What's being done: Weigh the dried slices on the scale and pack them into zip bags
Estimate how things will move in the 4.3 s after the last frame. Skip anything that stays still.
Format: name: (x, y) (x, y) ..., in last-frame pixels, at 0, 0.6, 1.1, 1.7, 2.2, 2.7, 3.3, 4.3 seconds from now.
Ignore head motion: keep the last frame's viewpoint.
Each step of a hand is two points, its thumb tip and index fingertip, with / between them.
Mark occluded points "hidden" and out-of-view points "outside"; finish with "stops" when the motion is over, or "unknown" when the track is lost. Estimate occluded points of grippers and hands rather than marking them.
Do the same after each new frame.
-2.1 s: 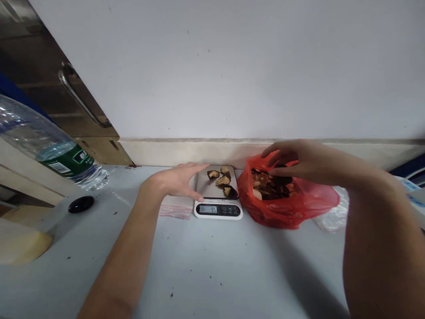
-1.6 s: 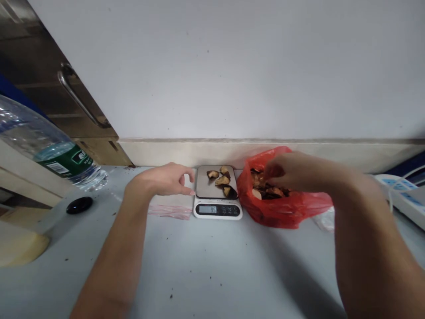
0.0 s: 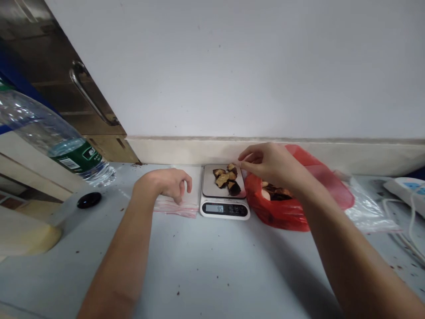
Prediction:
first clear zip bag: hidden (193, 172) (207, 169) (199, 166) (199, 177) (204, 179) (206, 180) (197, 173)
left hand: (177, 201)/(187, 195) (202, 164)/(196, 151) (221, 198)/(224, 140) (205, 183)/(205, 150) (204, 196)/(205, 164) (208, 196)/(210, 168) (217, 199)/(208, 174) (213, 183)/(201, 165)
right hand: (237, 165)/(238, 168) (208, 175)/(199, 176) (209, 157)/(219, 166) (226, 163)/(223, 154) (228, 193)/(222, 176) (231, 188)/(229, 181) (226, 177)/(229, 174) (216, 184)/(213, 177)

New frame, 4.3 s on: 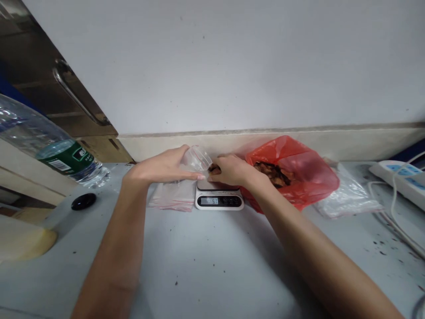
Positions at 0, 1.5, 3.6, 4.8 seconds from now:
first portion of dried brown slices: (214, 169) (193, 178) (237, 178) hidden
first clear zip bag: (190, 168) (197, 161) (254, 165) hidden
left hand: (205, 176)/(194, 161) (212, 157)/(214, 142) (275, 133)/(269, 136) (266, 196)/(263, 203)
right hand: (210, 178)/(207, 172) (208, 160)/(215, 161) unknown

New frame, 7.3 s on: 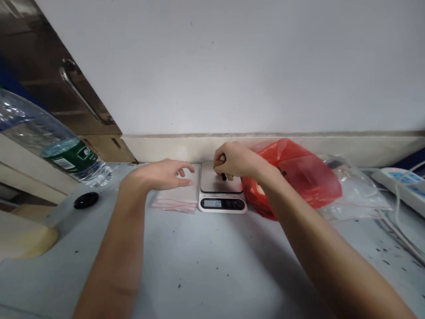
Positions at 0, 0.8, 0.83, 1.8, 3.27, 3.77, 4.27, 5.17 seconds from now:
second portion of dried brown slices: (223, 168) (221, 177) (221, 176) (222, 176) (221, 175) (223, 174) (224, 168) (216, 174)
left hand: (193, 181)/(191, 172) (205, 187)/(201, 180) (206, 187)/(202, 180) (174, 177)/(180, 177) (201, 187)/(201, 162) (208, 193)/(207, 172) (214, 191)/(213, 171) (209, 177)/(202, 156)
right hand: (223, 172)/(217, 174) (219, 163)/(217, 165) (221, 163)/(217, 164) unknown

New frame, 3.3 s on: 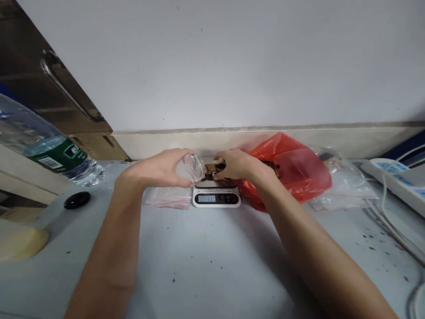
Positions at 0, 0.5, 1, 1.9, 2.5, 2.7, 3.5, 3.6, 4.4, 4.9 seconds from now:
second portion of dried brown slices: (214, 170) (216, 169) (216, 163) (209, 170) (221, 155) (210, 153) (198, 179) (194, 174) (220, 179) (221, 180)
second clear zip bag: (188, 170) (194, 174) (196, 171) (184, 166) (189, 174) (191, 171) (199, 163) (198, 158) (217, 164) (219, 165)
left hand: (194, 183)/(194, 158) (200, 189)/(200, 168) (207, 186)/(206, 167) (200, 173)/(195, 152) (207, 184)/(201, 169) (210, 178)/(207, 162) (201, 152)/(206, 136) (200, 146)/(202, 143) (203, 144)/(200, 142) (208, 146)/(201, 147)
right hand: (220, 179)/(214, 164) (222, 169)/(217, 170) (224, 158)/(216, 158) (206, 179)/(199, 171) (224, 162)/(216, 163) (213, 157)/(200, 148) (214, 150)/(222, 150) (215, 148)/(226, 148) (226, 150)/(243, 150) (229, 150)/(250, 148)

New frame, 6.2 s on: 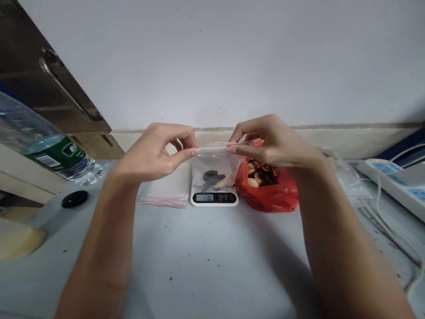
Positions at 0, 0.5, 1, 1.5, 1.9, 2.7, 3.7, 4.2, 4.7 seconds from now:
second portion of dried brown slices: (216, 181) (220, 179) (215, 181) (217, 176) (224, 179) (326, 150) stops
second clear zip bag: (215, 168) (220, 166) (217, 167) (218, 163) (239, 157) (337, 163) stops
left hand: (199, 150)/(189, 158) (200, 151)/(190, 158) (201, 150)/(197, 157) (206, 141)/(208, 149) (249, 127)/(259, 136) (276, 179)/(276, 179) (265, 177)/(264, 177) (257, 174)/(260, 176) (247, 171)/(250, 175)
right hand: (223, 151)/(235, 155) (240, 148)/(248, 149) (240, 148)/(250, 152) (225, 141)/(223, 149) (234, 161)/(232, 170) (312, 170)/(299, 153) (268, 183)/(262, 176) (256, 181)/(248, 169) (261, 178)/(257, 179)

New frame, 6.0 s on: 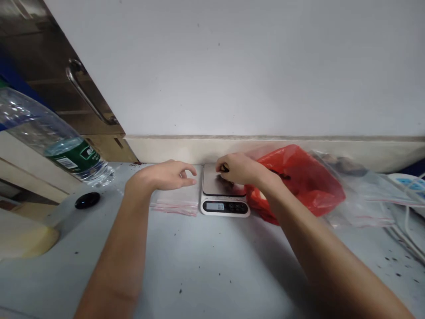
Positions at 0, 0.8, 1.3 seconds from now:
left hand: (193, 181)/(194, 176) (208, 184)/(209, 182) unknown
right hand: (226, 175)/(217, 178) (232, 160)/(222, 163) (233, 170)/(221, 174)

